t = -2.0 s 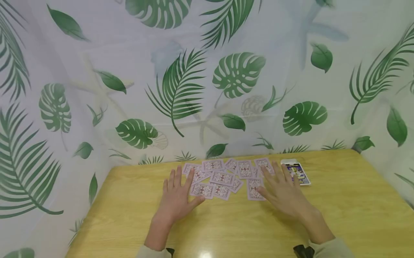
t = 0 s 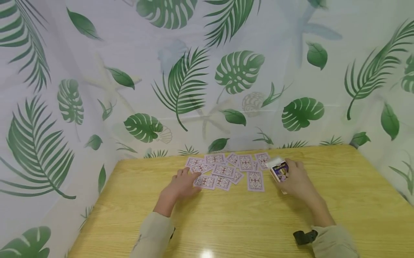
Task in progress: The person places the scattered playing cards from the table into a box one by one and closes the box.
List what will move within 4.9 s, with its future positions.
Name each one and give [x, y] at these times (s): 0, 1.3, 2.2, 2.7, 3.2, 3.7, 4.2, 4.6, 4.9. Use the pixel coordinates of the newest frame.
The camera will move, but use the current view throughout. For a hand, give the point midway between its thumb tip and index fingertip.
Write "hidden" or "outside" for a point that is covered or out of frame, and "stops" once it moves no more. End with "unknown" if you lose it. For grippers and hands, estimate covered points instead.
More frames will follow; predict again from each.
purple playing card box: [281, 171] [267, 179] [262, 187] [257, 187] stops
pink-backed playing card: [205, 181] [198, 197] [219, 184] [230, 180] [233, 181] [234, 181] [236, 181] stops
left hand: [208, 176] [201, 189] [215, 177] [226, 173] [228, 171] [227, 172] [228, 174] [229, 175] [232, 178]
right hand: [281, 168] [267, 172] [261, 182] [259, 182] stops

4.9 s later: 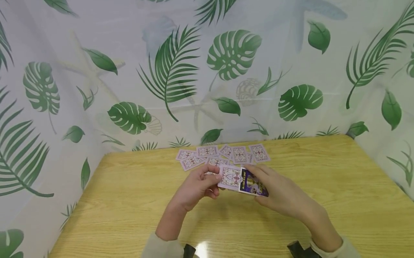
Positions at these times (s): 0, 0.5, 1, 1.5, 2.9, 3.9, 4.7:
purple playing card box: [253, 183] [251, 184] [247, 188] [247, 190] [252, 188] [254, 181] [249, 183]
pink-backed playing card: [191, 162] [191, 162] [191, 162] [191, 162] [194, 161] [185, 171] [192, 168]
left hand: [226, 172] [230, 171] [236, 174] [238, 178] [197, 165] [188, 171] [190, 159]

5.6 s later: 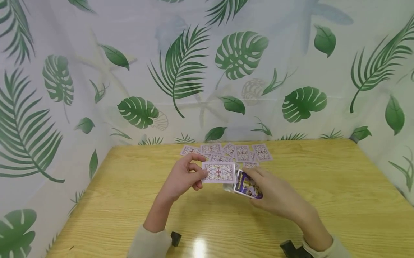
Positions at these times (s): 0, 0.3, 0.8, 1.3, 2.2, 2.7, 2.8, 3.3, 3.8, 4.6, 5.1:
pink-backed playing card: [219, 172] [220, 177] [221, 178] [221, 180] [225, 180] [227, 182] [227, 183] [228, 186] [228, 188] hidden hidden
left hand: [213, 163] [215, 167] [216, 167] [217, 168] [221, 170] [224, 172] [225, 173] [229, 175] [233, 179] [235, 180] [236, 182]
right hand: [249, 179] [249, 181] [250, 182] [249, 184] [248, 182] [248, 182] [247, 183] [244, 185] stops

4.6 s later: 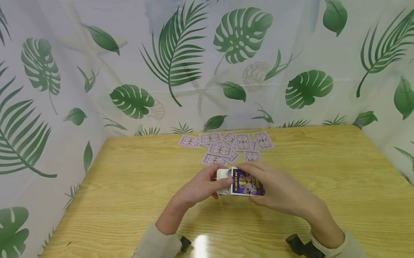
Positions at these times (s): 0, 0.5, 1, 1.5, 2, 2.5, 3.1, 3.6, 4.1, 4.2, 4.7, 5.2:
purple playing card box: [246, 182] [247, 183] [247, 183] [250, 180] [252, 178] stops
pink-backed playing card: [190, 141] [190, 141] [190, 141] [190, 141] [191, 142] [188, 144] [185, 151] [184, 159] [185, 160] [183, 158] [182, 147] [192, 143]
left hand: [237, 172] [238, 174] [239, 175] [215, 157] [196, 144] [192, 147] [192, 151] [190, 156] [186, 154] [185, 152] [183, 146] [190, 143]
right hand: [246, 178] [246, 179] [246, 178] [250, 175] [253, 174] [255, 172] stops

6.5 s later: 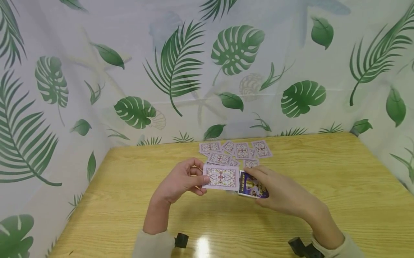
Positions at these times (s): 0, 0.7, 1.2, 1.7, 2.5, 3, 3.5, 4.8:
pink-backed playing card: [221, 177] [221, 178] [221, 178] [221, 178] [222, 176] [225, 178] [230, 182] hidden
left hand: [214, 172] [214, 173] [215, 172] [216, 171] [216, 169] [222, 169] [231, 172] [237, 177]

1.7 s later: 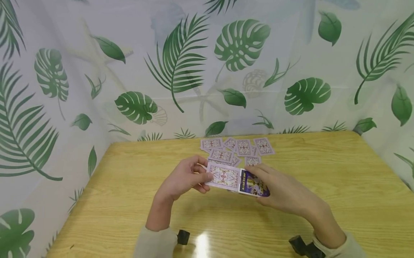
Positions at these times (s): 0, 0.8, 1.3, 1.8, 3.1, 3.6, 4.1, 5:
pink-backed playing card: [223, 176] [224, 174] [227, 176] [232, 180] hidden hidden hidden hidden
left hand: [218, 168] [218, 166] [224, 166] [233, 170] [240, 175] [240, 175] [240, 173] [226, 162]

